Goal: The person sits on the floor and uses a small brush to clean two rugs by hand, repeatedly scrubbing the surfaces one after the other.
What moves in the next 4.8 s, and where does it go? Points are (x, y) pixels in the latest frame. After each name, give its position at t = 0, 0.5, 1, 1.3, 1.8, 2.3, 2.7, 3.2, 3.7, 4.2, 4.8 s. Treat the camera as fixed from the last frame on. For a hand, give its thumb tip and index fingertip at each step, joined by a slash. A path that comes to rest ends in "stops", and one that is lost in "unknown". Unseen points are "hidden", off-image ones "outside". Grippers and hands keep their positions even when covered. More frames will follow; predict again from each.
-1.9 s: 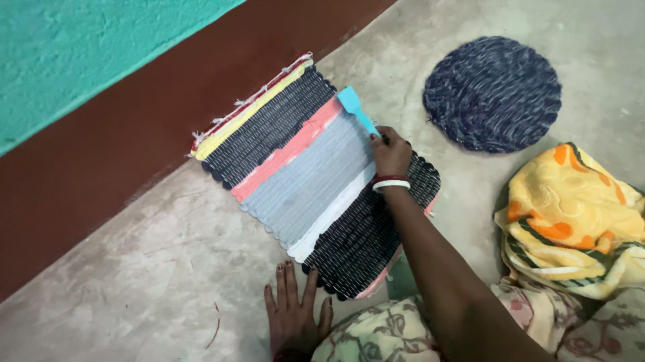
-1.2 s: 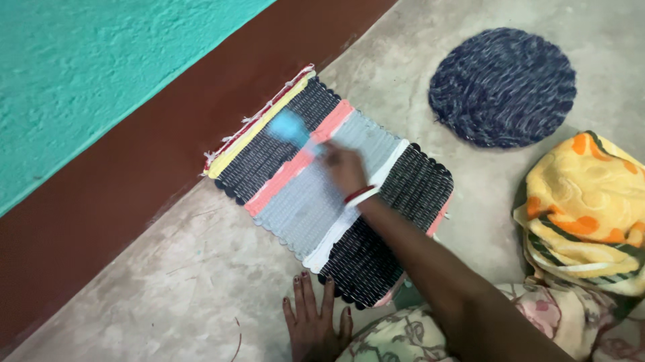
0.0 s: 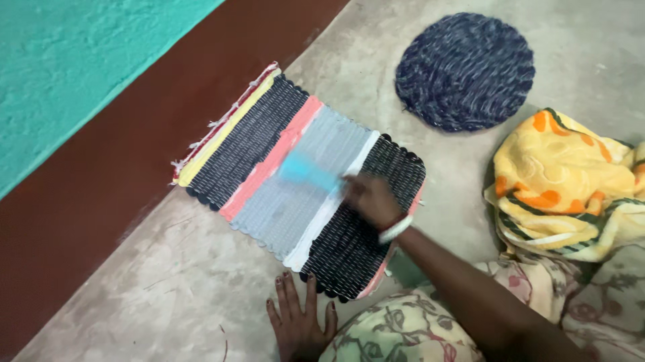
small light-blue hand brush: (315, 176) (370, 161) (401, 161) (357, 233) (368, 245) (345, 266) (370, 215) (374, 215) (389, 175) (405, 138) (341, 150)
left hand: (329, 303)/(309, 275) (329, 303)/(307, 275) (331, 288)/(309, 260) (325, 289)/(302, 260) (332, 285)/(309, 256) (304, 277)/(291, 259) (313, 292)/(301, 268) (341, 310)/(330, 281) (343, 310)/(332, 281) (340, 314)/(318, 282) (342, 315)/(321, 285)
right hand: (344, 194)/(342, 182) (387, 187)/(385, 177) (414, 189)/(413, 180) (391, 234)/(384, 226) (404, 239)/(397, 230) (383, 253)/(375, 243) (402, 232)/(396, 220) (407, 227)/(398, 218) (412, 200)/(406, 190) (412, 168)/(415, 161) (362, 180)/(362, 168)

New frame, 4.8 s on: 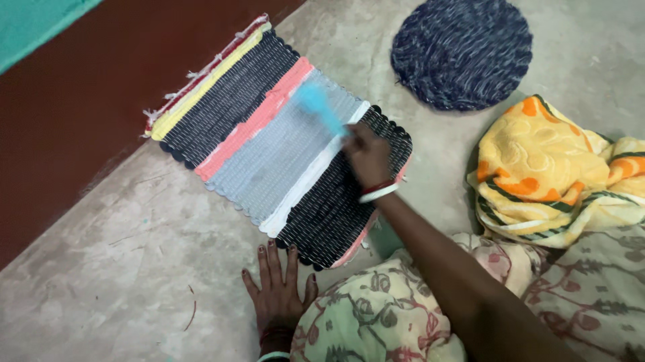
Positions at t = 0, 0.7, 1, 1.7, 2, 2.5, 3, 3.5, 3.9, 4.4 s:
small light-blue hand brush: (324, 113) (256, 170) (289, 113) (279, 70) (219, 112) (248, 159) (308, 152) (362, 133) (380, 142) (395, 170)
right hand: (343, 145)/(344, 133) (289, 181)/(285, 170) (320, 123)/(316, 115) (297, 96)/(294, 89) (253, 117)/(248, 110) (285, 161)/(281, 149) (339, 166)/(340, 153) (380, 161)/(380, 151) (406, 160)/(403, 153) (426, 186)/(425, 178)

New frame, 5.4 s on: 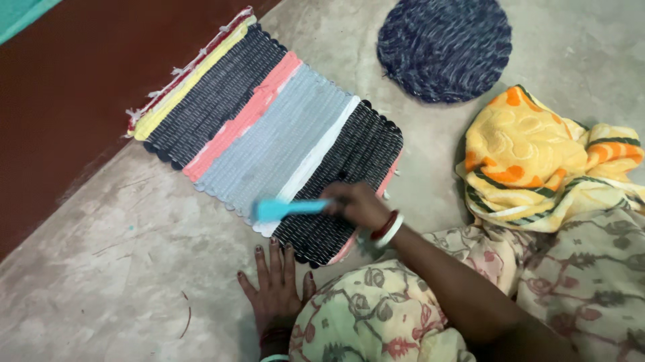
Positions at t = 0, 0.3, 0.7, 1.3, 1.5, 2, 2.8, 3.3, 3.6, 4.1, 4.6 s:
small light-blue hand brush: (293, 208) (353, 133) (327, 160) (295, 147) (309, 114) (287, 104) (256, 80) (286, 52) (251, 197) (295, 159) (354, 120)
right hand: (328, 208)/(324, 199) (365, 164)/(365, 156) (359, 168)/(354, 162) (325, 161)/(324, 152) (328, 141)/(329, 132) (308, 125)/(308, 117) (276, 107)/(273, 97) (306, 67)/(307, 61) (286, 194)/(281, 180) (326, 174)/(327, 161) (374, 146)/(373, 136)

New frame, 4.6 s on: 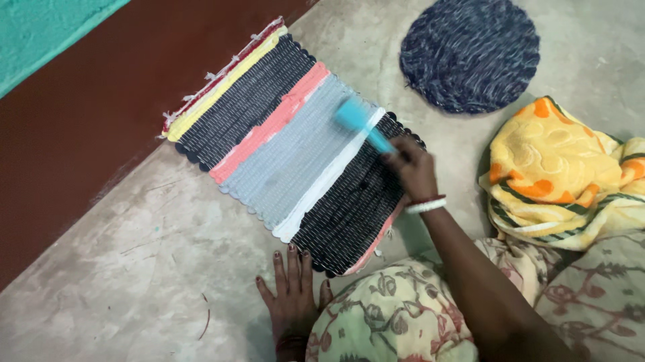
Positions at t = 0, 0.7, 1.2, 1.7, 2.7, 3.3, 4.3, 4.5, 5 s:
small light-blue hand brush: (368, 130) (308, 222) (330, 196) (350, 200) (373, 145) (321, 139) (353, 112) (275, 155) (259, 138)
left hand: (322, 281)/(303, 252) (322, 274)/(302, 246) (321, 273)/(299, 240) (308, 261)/(290, 234) (296, 192)/(274, 183) (296, 197)/(257, 171) (301, 207)/(263, 187) (301, 208)/(268, 189) (303, 201)/(270, 185)
right hand: (388, 156)/(387, 146) (347, 222)/(338, 213) (370, 207)/(362, 199) (384, 216)/(380, 210) (392, 173)/(390, 165) (351, 159)/(347, 144) (361, 125)/(367, 121) (308, 164)/(309, 154) (289, 152)/(289, 141)

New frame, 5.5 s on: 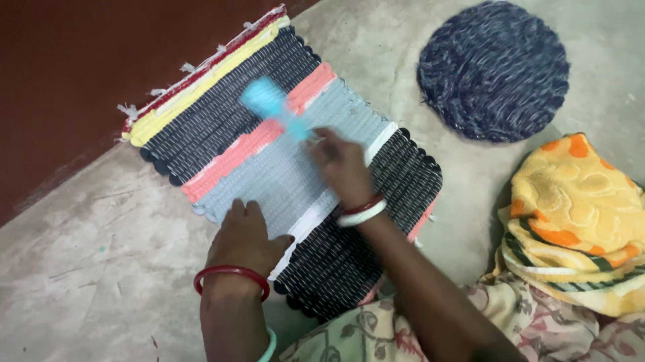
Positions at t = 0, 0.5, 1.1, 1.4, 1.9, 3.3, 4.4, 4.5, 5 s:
small light-blue hand brush: (280, 113) (303, 86) (323, 59) (263, 207) (278, 213) (416, 153) (408, 158) (421, 153) (400, 151)
left hand: (290, 241)/(252, 213) (294, 247)/(258, 228) (298, 248)/(263, 236) (295, 248)/(262, 236) (289, 248)/(258, 238) (256, 252)/(238, 224) (264, 240)/(235, 218) (267, 233)/(236, 198) (267, 229)/(236, 188)
right hand: (307, 144)/(308, 135) (322, 110)/(323, 109) (332, 85)/(337, 84) (302, 212)/(303, 198) (318, 235)/(318, 219) (437, 185)/(433, 179) (430, 186)/(428, 180) (431, 186)/(430, 181) (417, 179)/(416, 176)

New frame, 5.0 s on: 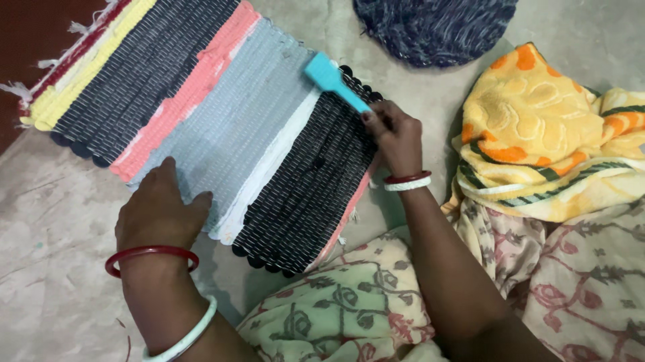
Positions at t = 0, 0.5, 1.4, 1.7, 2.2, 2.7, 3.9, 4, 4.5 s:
small light-blue hand brush: (340, 88) (313, 92) (152, 163) (271, 35) (185, 59) (86, 124) (176, 115) (167, 170) (245, 174)
left hand: (209, 198)/(165, 160) (201, 210)/(168, 166) (205, 214)/(181, 198) (207, 210)/(183, 191) (209, 212)/(182, 192) (214, 216)/(188, 191) (223, 214)/(191, 184) (222, 214)/(195, 189) (212, 210)/(174, 182)
right hand: (362, 117)/(361, 114) (342, 113)/(340, 109) (205, 162)/(201, 151) (293, 67)/(290, 68) (232, 78)/(225, 74) (144, 127)/(142, 121) (234, 114)/(223, 103) (225, 166)/(223, 153) (289, 185)/(293, 167)

